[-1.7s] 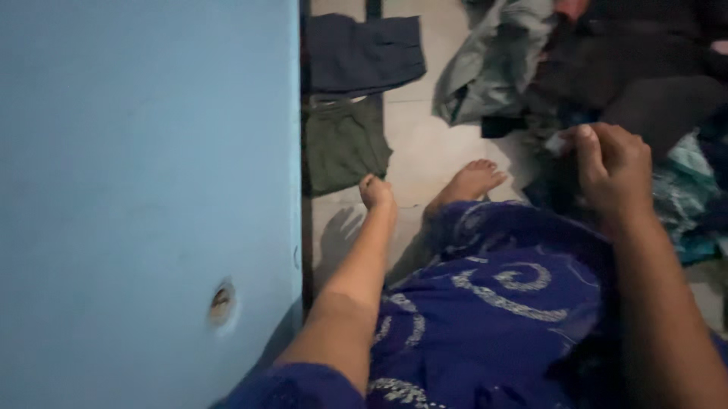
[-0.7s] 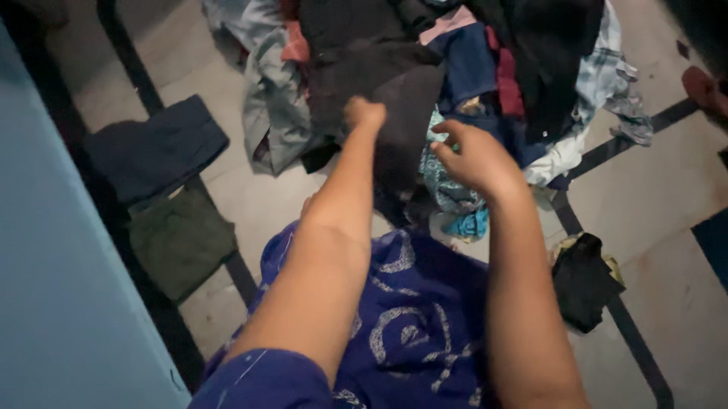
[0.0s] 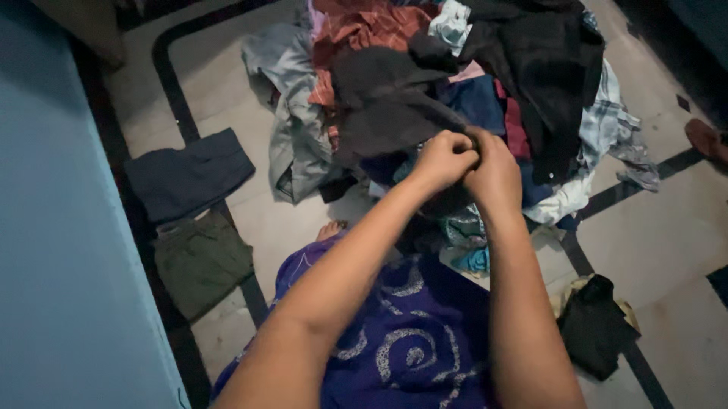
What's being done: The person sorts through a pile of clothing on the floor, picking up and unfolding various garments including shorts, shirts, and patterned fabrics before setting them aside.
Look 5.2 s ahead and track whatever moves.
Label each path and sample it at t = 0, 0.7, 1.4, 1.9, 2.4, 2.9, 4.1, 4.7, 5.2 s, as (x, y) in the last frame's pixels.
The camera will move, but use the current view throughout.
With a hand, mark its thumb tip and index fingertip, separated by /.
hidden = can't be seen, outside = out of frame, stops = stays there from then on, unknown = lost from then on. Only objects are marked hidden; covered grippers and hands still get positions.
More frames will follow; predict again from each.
dark charcoal pants: (392, 114) (426, 116) (455, 122) (498, 148) (477, 178) (504, 132) (484, 197) (520, 163) (477, 150)
left hand: (471, 151)/(466, 150) (365, 130)/(362, 116) (470, 171)/(495, 152) (397, 98)/(388, 82) (412, 86)/(423, 85) (490, 93)/(475, 101) (422, 125)/(447, 100) (508, 107)/(505, 97) (448, 39)/(439, 24)
right hand: (469, 154)/(468, 127) (515, 158)/(508, 140) (514, 124)/(513, 116) (553, 140)/(556, 128) (589, 184)/(592, 166) (528, 126)/(543, 125) (620, 201)/(620, 189) (561, 137)/(565, 104) (480, 140)/(498, 120)

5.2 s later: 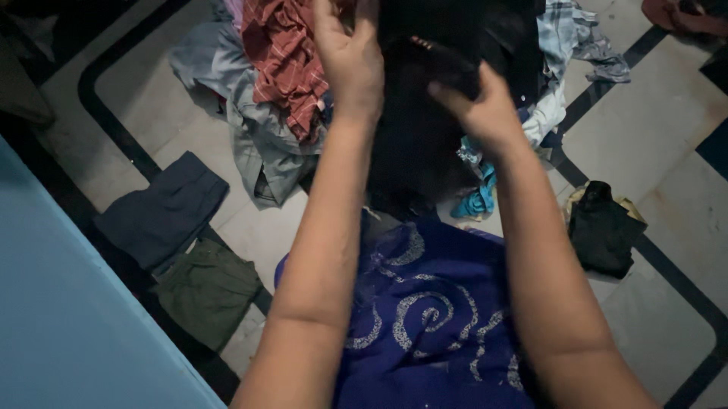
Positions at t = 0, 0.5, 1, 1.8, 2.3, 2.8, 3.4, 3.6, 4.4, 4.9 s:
dark charcoal pants: (427, 102) (488, 115) (463, 104) (482, 108) (468, 124) (485, 158) (527, 141) (534, 146) (611, 234) (533, 258)
left hand: outside (445, 130)/(428, 81) (420, 62)/(411, 24) (447, 61)/(431, 44) unknown
right hand: (435, 92)/(447, 66) (585, 36)/(563, 25) (562, 53)/(538, 50) unknown

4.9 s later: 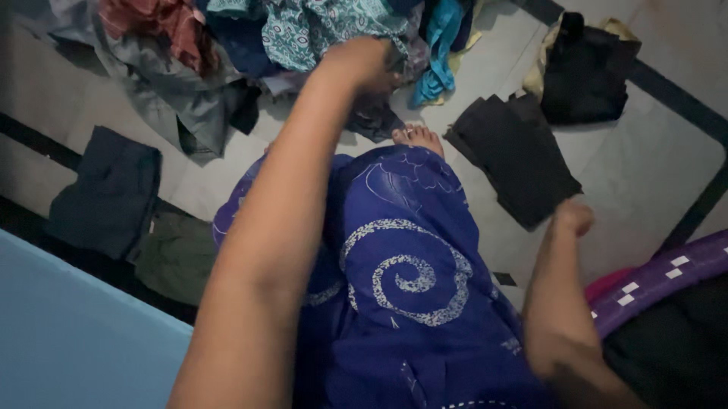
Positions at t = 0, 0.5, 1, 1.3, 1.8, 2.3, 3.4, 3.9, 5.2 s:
small turquoise underwear: (438, 55) (438, 55) (420, 31) (422, 42) (383, 79) (355, 58) (315, 23) (324, 40) (205, 59)
left hand: (395, 84)/(385, 63) (370, 67)/(358, 44) (365, 48)/(351, 23) (386, 48)/(373, 5) (410, 30)/(405, 17) (346, 10)/(336, 4) (275, 10)/outside (284, 81)/(307, 49) (189, 42)/outside
right hand: (573, 188)/(571, 190) (437, 83)/(434, 78) outside (452, 35)/(440, 15) (437, 51)/(430, 21) (419, 83)/(410, 63) outside outside outside

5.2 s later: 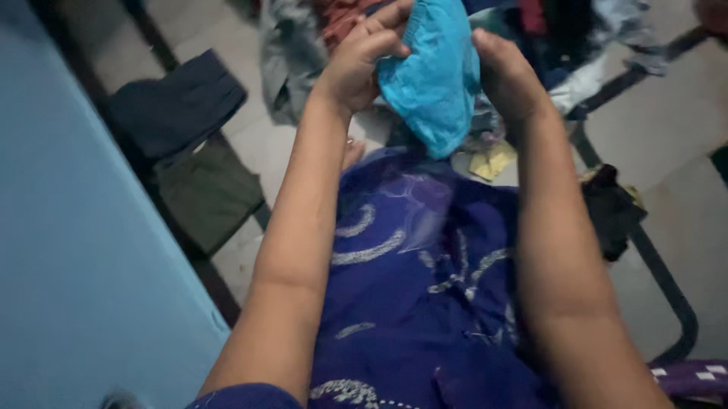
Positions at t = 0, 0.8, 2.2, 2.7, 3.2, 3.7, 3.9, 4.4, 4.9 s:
small turquoise underwear: (432, 74) (258, 205) (211, 199) stops
teal patterned blouse: (483, 114) (483, 114) (483, 114) (434, 52) (440, 41) (451, 31) (455, 40) (489, 44) (422, 7)
left hand: (405, 54)/(433, 11) (274, 210)/(251, 183) (350, 166)/(350, 157) (413, 95)/(395, 82) (410, 57)/(397, 66) outside/(449, 4) outside outside outside
right hand: (484, 37)/(458, 36) (317, 150)/(303, 142) (441, 101)/(439, 86) (486, 74)/(486, 67) (475, 69)/(476, 62) (469, 57)/(505, 8) (470, 66)/(486, 53) (582, 27)/(579, 28) (487, 70)/(485, 45)

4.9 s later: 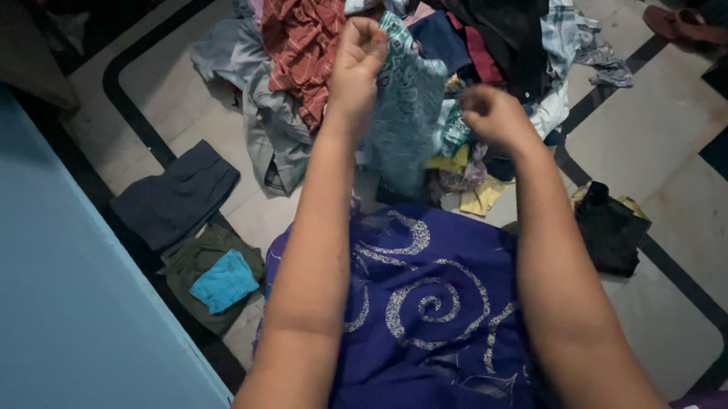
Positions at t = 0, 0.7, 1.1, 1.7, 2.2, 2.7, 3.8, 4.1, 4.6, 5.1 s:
teal patterned blouse: (407, 108) (405, 109) (430, 127) (392, 88) (414, 124) (409, 106) (451, 145) (455, 137) (470, 137) (458, 137)
left hand: (383, 35)/(379, 38) (351, 49)/(327, 19) (416, 81)/(430, 56) (296, 21)/(293, 11) (339, 49)/(333, 57) (397, 36)/(403, 49) (444, 81)/(444, 69) (440, 101)/(438, 81) (447, 112)/(436, 89) (434, 101)/(423, 83)
right hand: (468, 120)/(462, 98) (448, 78)/(445, 69) (446, 86)/(443, 74) (498, 63)/(494, 53) (501, 47)/(510, 47) (422, 66)/(429, 58) (461, 91)/(447, 42) (479, 77)/(469, 67) (491, 63)/(483, 54) (473, 66)/(469, 56)

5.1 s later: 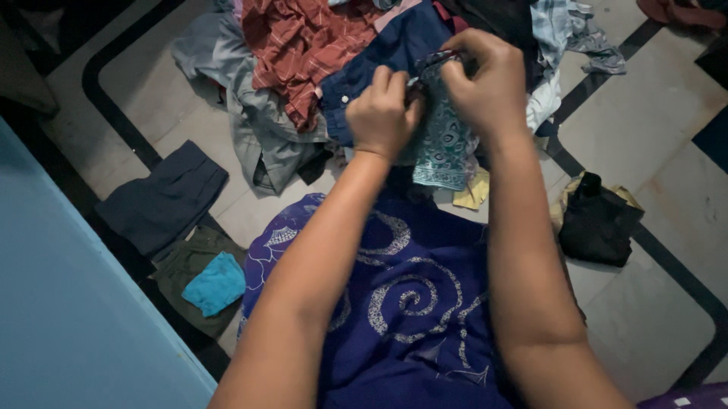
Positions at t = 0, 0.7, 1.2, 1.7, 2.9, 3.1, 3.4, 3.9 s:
teal patterned blouse: (440, 131) (466, 113) (466, 101) (485, 101) (517, 134) (508, 120) (503, 107) (413, 159)
left hand: (418, 94)/(406, 77) (394, 120)/(409, 104) (449, 141)/(422, 118) (403, 130)/(407, 116) (487, 191)/(492, 185) (475, 174)/(478, 163) (458, 154)/(459, 137) (419, 121)/(409, 116)
right hand: (454, 57)/(450, 47) (514, 40)/(505, 31) (510, 36)/(503, 23) (568, 40)/(562, 23) (602, 39)/(592, 35) (591, 35)/(577, 30) (581, 55)/(572, 53) (457, 103)/(462, 63)

